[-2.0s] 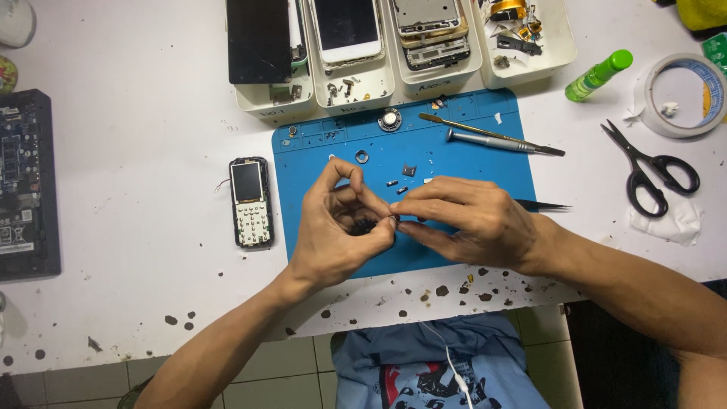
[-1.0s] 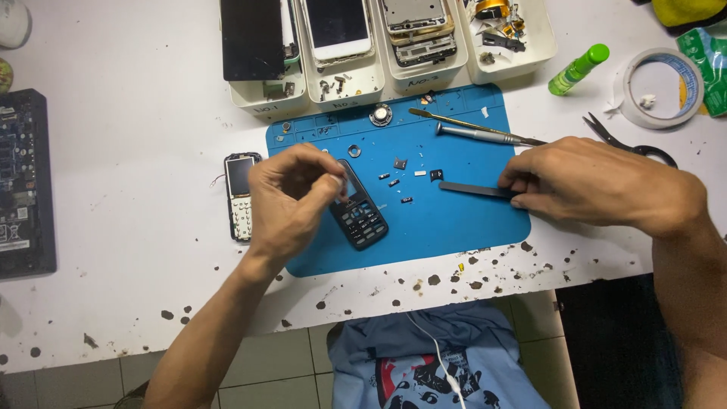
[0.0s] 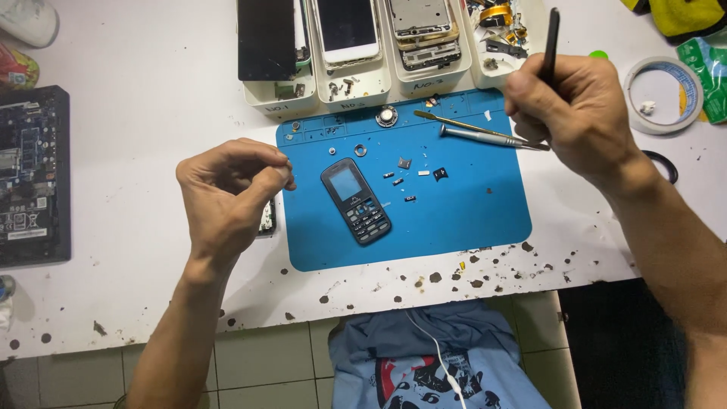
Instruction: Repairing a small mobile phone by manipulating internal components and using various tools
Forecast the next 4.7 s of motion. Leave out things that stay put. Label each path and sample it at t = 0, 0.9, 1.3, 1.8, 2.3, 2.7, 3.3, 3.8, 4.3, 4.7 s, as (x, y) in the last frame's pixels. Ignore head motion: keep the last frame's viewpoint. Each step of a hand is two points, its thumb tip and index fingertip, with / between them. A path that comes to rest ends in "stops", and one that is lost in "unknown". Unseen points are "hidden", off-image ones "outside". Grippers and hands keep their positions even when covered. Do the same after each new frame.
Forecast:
black tweezers: (548, 73) (484, 160) (439, 193) (506, 112) (500, 113) (479, 126) (484, 146) (485, 150) (485, 160) (484, 162)
tiny adhesive-backed phone part: (286, 168) (389, 187) (387, 184) (403, 192) (399, 186) (397, 185) (400, 190) (403, 192) stops
small black square bracket: (440, 174) (441, 171) (438, 152) stops
small white strip: (424, 173) (424, 173) (424, 173) (433, 152) stops
tiny black oblong part: (410, 198) (410, 198) (411, 196) (422, 170) stops
left hand: (284, 167)/(288, 167) (380, 188)/(389, 183) (377, 188)/(390, 180) (399, 196)/(407, 176) (401, 196)/(393, 175) (397, 193)/(392, 175) (401, 196)/(397, 185) (399, 198)/(398, 189) (402, 202)/(395, 191) (402, 204)/(395, 194)
right hand: (510, 86)/(509, 114) (447, 172)/(442, 162) (420, 196)/(412, 188) (470, 129)/(441, 153) (451, 173)/(453, 152) (434, 179)/(435, 160) (437, 196)/(437, 176) (439, 198)/(439, 180) (436, 205)/(438, 188) (432, 207)/(429, 191)

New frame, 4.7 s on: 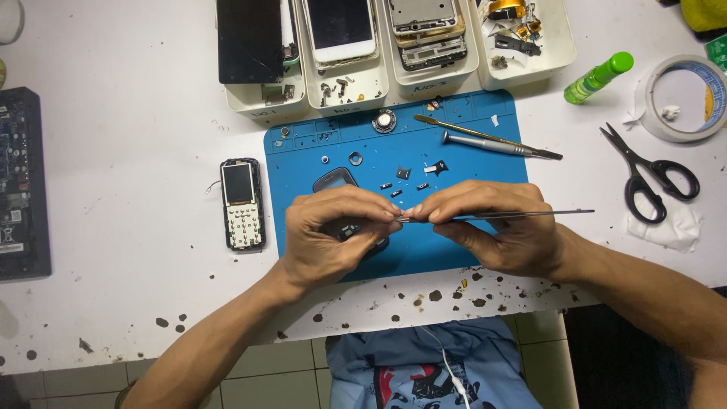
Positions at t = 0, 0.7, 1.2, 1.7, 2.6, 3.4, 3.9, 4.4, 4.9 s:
black tweezers: (498, 215) (499, 207) (497, 211) (501, 209) (499, 213) (503, 216) (504, 210) (473, 167) (442, 211)
tiny adhesive-backed phone part: (402, 219) (402, 218) (403, 216) (401, 219) (401, 221) (402, 221) (402, 217) (386, 209) (384, 207)
left hand: (401, 228)/(393, 219) (402, 229)/(395, 218) (395, 223)/(399, 213) (396, 224)/(393, 217) (398, 224)/(395, 220) (399, 223)/(395, 221) (398, 220)/(390, 214) (387, 208)/(380, 191) (384, 209)/(371, 183)
right hand: (434, 234)/(431, 219) (436, 230)/(430, 212) (432, 219)/(427, 214) (434, 222)/(432, 213) (432, 223)/(430, 214) (435, 222)/(430, 220) (439, 221)/(436, 211) (444, 194)/(436, 185) (428, 219)/(424, 204)

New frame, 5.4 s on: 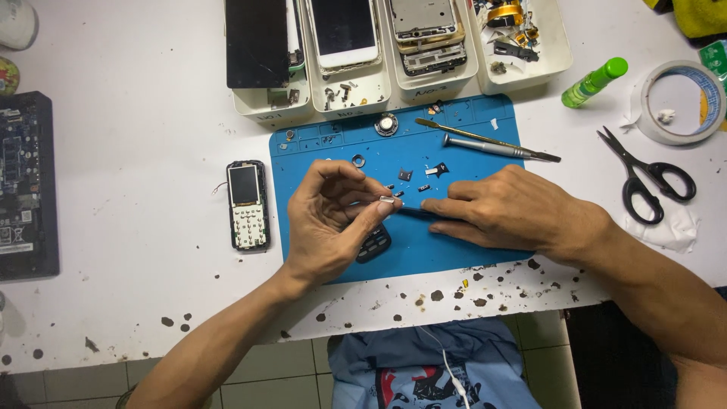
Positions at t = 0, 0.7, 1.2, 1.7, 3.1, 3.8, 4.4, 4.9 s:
black tweezers: (437, 215) (457, 217) (457, 217) (457, 217) (493, 242) (491, 246) (495, 257) (495, 258)
tiny adhesive-backed phone part: (389, 200) (392, 200) (394, 208) (396, 206) (396, 212) stops
left hand: (387, 206)/(363, 177) (391, 207)/(363, 182) (396, 213)/(371, 190) (394, 212)/(371, 190) (399, 222)/(370, 195) stops
right hand: (435, 223)/(435, 211) (420, 235)/(407, 210) (419, 221)/(396, 211) (431, 229)/(426, 204) (444, 239)/(443, 237) (430, 235)/(437, 248) (456, 236)/(424, 256) (457, 243)/(426, 262)

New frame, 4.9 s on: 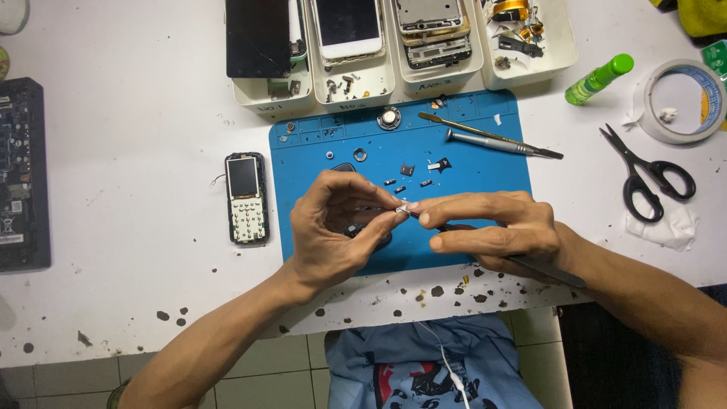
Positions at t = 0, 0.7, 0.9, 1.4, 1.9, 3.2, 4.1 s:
black tweezers: (500, 252) (499, 253) (499, 254) (500, 255) (503, 247) (495, 246) (504, 224)
right hand: (461, 238)/(430, 255) (461, 238)/(430, 249) (459, 236)/(429, 247) (461, 238)/(430, 251) (448, 240)/(433, 244) (439, 237)/(428, 238) (442, 222)/(430, 226)

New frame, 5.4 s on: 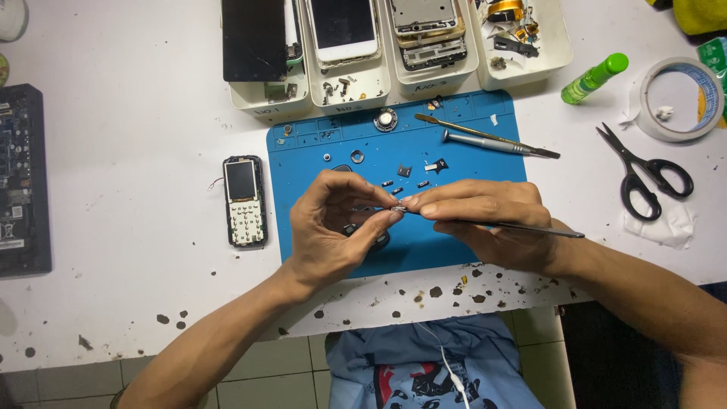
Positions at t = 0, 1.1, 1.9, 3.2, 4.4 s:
black tweezers: (495, 224) (493, 172) (513, 160) (524, 114) (482, 158)
tiny adhesive-backed phone part: (399, 208) (404, 219) (397, 208) (387, 198) (387, 189)
left hand: (396, 215)/(375, 191) (401, 224)/(384, 202) (397, 213)/(376, 190) (388, 206)/(362, 181) (382, 196)/(356, 174)
right hand: (432, 223)/(417, 216) (445, 193)/(427, 177) (465, 174)/(447, 156) (483, 145)/(472, 129) (484, 180)/(470, 144)

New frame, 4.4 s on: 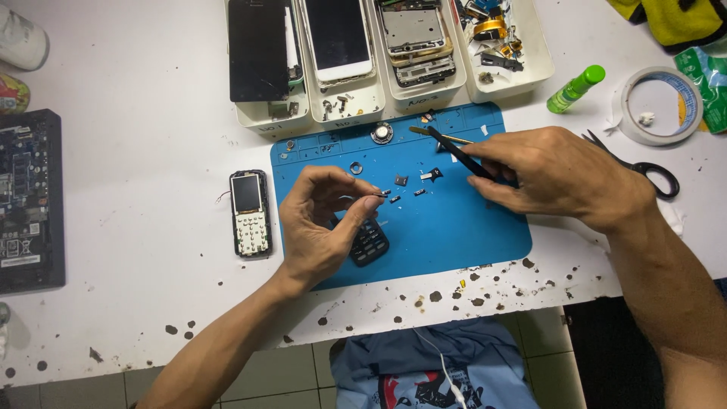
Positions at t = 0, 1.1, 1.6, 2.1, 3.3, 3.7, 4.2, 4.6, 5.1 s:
black tweezers: (471, 164) (418, 167) stops
black phone front casing: (361, 232) (361, 232) (344, 199) (363, 240) (380, 216) (379, 220) (384, 218) stops
tiny adhesive-backed phone part: (383, 195) (399, 227) (402, 202) (405, 199) (402, 184) (407, 199) (405, 200) (405, 199) hidden
left hand: (378, 202)/(354, 182) (395, 237)/(381, 186) (352, 249)/(378, 237) (337, 242)/(364, 229) (385, 210)/(377, 181) (386, 212)/(376, 189) (393, 214)/(384, 193) stops
right hand: (476, 185)/(461, 152) (408, 232)/(386, 207) (408, 210)/(393, 188) (412, 203)/(401, 194) (413, 201)/(403, 178) (412, 201)/(407, 167) (411, 206)/(407, 164) (409, 207)/(409, 162) (407, 202)/(412, 155)

